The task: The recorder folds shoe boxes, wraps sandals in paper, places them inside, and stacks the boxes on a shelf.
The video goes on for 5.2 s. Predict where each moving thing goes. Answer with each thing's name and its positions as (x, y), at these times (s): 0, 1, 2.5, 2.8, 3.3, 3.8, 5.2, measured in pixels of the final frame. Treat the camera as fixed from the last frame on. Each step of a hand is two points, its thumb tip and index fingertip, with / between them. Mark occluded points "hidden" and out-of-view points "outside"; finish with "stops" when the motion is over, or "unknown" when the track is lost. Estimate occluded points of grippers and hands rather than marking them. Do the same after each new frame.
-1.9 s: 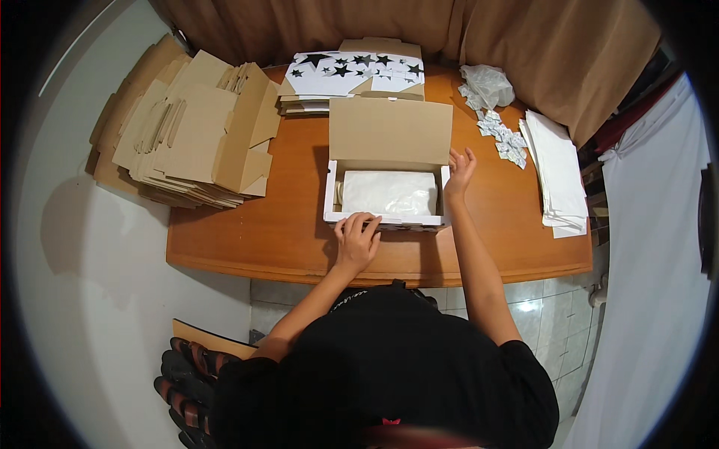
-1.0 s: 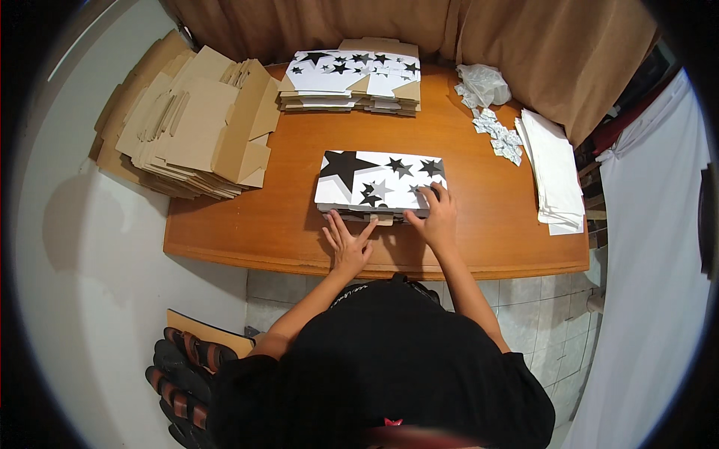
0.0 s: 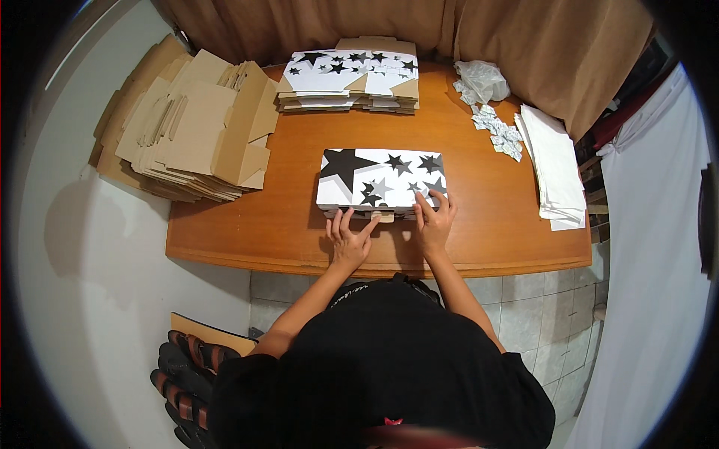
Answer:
white star-patterned shoe box with wrapped sandals: (382, 181) (382, 178) (381, 177) (380, 176) (380, 177) (380, 177) (285, 226)
left hand: (367, 236)/(377, 219) (366, 232)/(378, 214) (370, 214)/(372, 210) (371, 212)/(371, 206) (368, 214)/(372, 210) (372, 210)/(373, 199) (301, 282)/(274, 260)
right hand: (416, 206)/(418, 196) (406, 212)/(412, 197) (384, 209)/(386, 209) (385, 215)/(386, 209) (386, 218)/(386, 210) (382, 206)/(385, 198) (341, 281)/(333, 222)

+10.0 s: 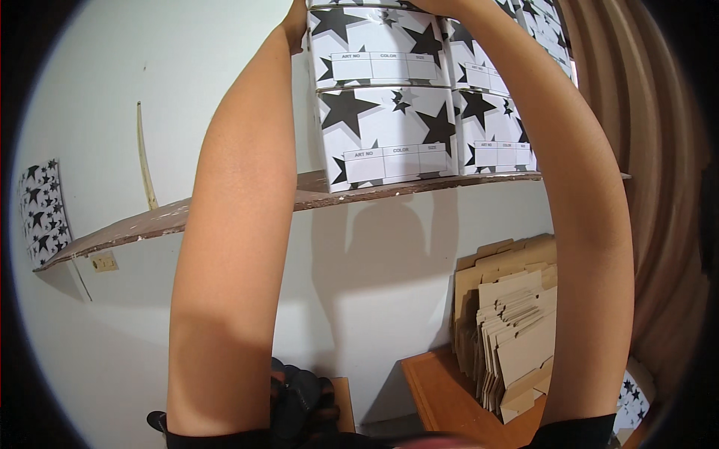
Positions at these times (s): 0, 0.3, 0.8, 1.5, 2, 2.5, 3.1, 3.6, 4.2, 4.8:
white star-patterned foldable shoe box blank: (633, 400) (633, 400) (633, 400) (633, 400) (633, 400) (633, 400) (619, 395) (622, 394) (656, 397) hidden
right hand: outside outside (398, 0)/outside (649, 362)/(669, 332) unknown

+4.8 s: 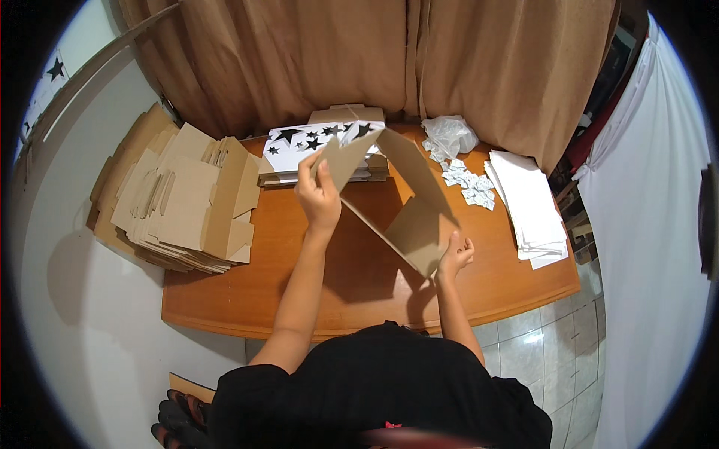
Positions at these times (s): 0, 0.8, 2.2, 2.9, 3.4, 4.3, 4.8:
white star-patterned foldable shoe box blank: (391, 200) (361, 244) (366, 256) (372, 259) (370, 258) (363, 254) (370, 253)
left hand: (325, 161)/(321, 151) (269, 255)/(263, 244) (343, 295)/(303, 243) (365, 291)/(339, 245) (366, 288)/(351, 249) (292, 248)/(284, 238) (361, 282)/(355, 250)
right hand: (453, 234)/(468, 239) (454, 247)/(465, 233) (410, 252)/(418, 233) (475, 243)/(481, 245) (409, 252)/(425, 232) (393, 251)/(416, 215) (393, 251)/(413, 219)

